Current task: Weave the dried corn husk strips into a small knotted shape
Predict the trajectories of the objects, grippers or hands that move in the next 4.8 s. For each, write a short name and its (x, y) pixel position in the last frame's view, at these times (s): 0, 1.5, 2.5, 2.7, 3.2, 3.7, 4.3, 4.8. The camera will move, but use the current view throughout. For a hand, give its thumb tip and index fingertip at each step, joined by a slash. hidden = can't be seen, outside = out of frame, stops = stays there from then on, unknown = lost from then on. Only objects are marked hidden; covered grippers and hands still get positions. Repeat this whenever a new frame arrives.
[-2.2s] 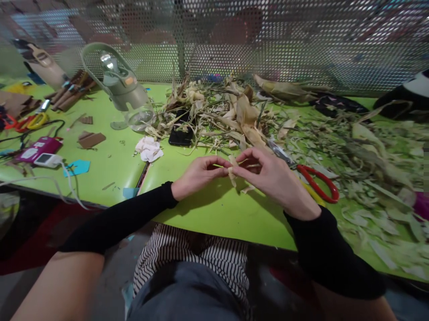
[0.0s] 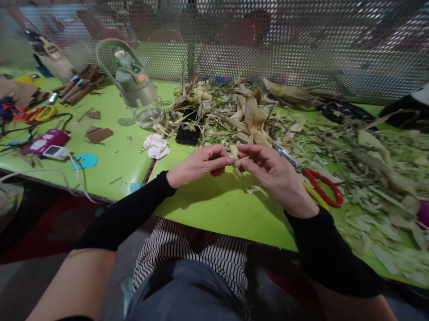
knotted pale corn husk strip: (237, 161) (236, 158) (236, 163) (240, 166) (244, 159) (236, 156) (242, 152) (250, 155)
left hand: (241, 158)/(224, 166) (235, 164)/(235, 150) (241, 165)/(233, 157) (242, 168)/(237, 162) (244, 163)/(240, 158) (233, 163)/(238, 158) (236, 160)/(237, 125) (238, 161)/(240, 152)
right hand: (235, 162)/(233, 152) (232, 162)/(242, 178) (242, 152)/(237, 163) (242, 155)/(243, 161) (241, 152)/(251, 156) (239, 164)/(243, 180) (244, 151)/(244, 153) (245, 149)/(251, 153)

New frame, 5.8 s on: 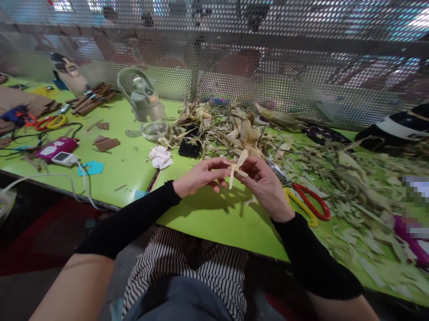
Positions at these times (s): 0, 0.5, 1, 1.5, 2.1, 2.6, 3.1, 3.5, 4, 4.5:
knotted pale corn husk strip: (235, 168) (234, 168) (234, 174) (230, 167) (232, 168) (241, 176) (234, 175) (235, 173) (233, 172) (227, 171)
left hand: (234, 172)/(236, 168) (230, 173)/(233, 172) (232, 176)/(234, 180) (239, 172)/(226, 163) (234, 175)/(230, 172) (228, 181)/(239, 179) (233, 177)/(230, 170) (231, 176)/(233, 170) (238, 172)/(235, 165) (234, 177)/(227, 178)
right hand: (234, 170)/(237, 163) (236, 163)/(238, 173) (241, 165)/(241, 177) (230, 174)/(227, 179) (232, 170)/(234, 168) (234, 178)/(236, 175) (234, 176)/(238, 177) (234, 174)/(237, 172) (238, 172)/(238, 173) (231, 172)/(235, 185)

